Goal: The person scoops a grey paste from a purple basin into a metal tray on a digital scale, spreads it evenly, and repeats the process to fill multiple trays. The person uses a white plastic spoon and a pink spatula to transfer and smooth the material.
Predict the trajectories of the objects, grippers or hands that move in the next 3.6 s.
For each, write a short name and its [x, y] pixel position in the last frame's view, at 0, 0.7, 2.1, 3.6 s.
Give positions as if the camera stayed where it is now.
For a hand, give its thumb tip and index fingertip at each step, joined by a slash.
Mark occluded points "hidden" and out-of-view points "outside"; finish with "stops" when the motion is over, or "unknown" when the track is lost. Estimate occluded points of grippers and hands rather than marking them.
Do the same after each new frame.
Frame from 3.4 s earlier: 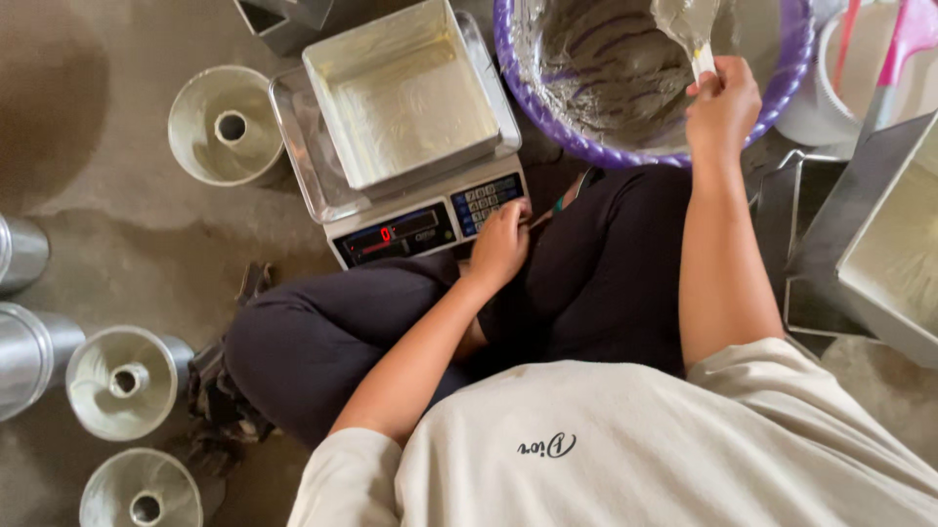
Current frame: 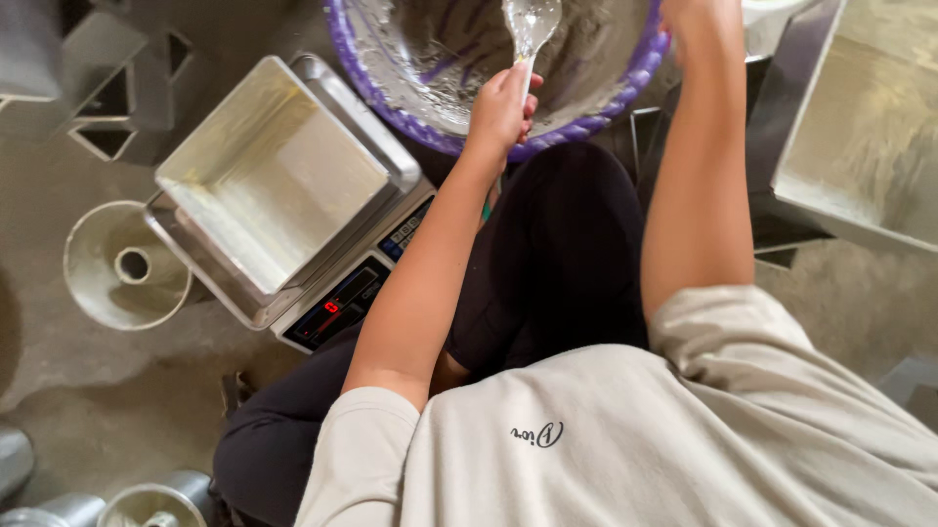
white plastic spoon: [528, 41] [408, 25] [414, 9] [415, 1]
left hand: [520, 65]/[538, 84] [390, 77]/[420, 91] [407, 76]/[406, 74] [426, 48]/[436, 42]
right hand: outside [584, 156]/[562, 105] [569, 135]/[551, 106] [568, 143]/[555, 99]

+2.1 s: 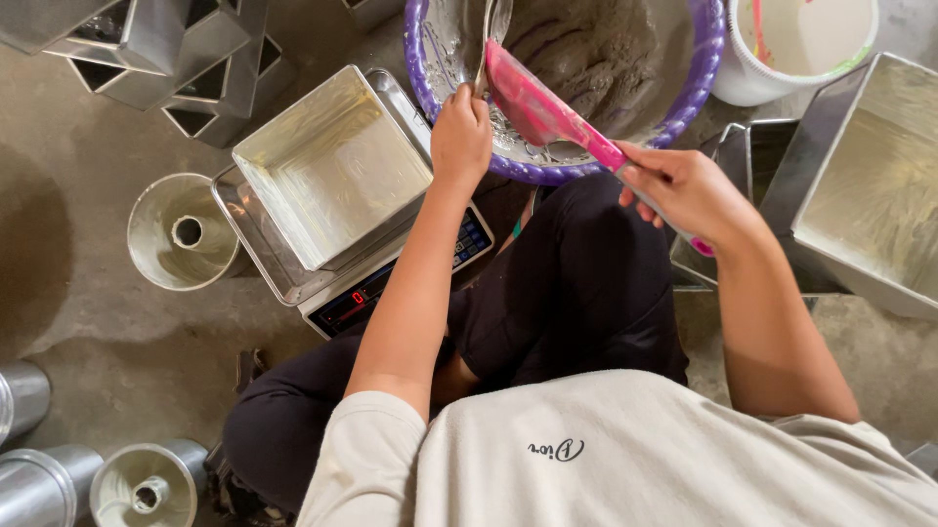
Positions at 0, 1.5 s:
left hand: [478, 94]/[476, 93] [498, 73]/[507, 68]

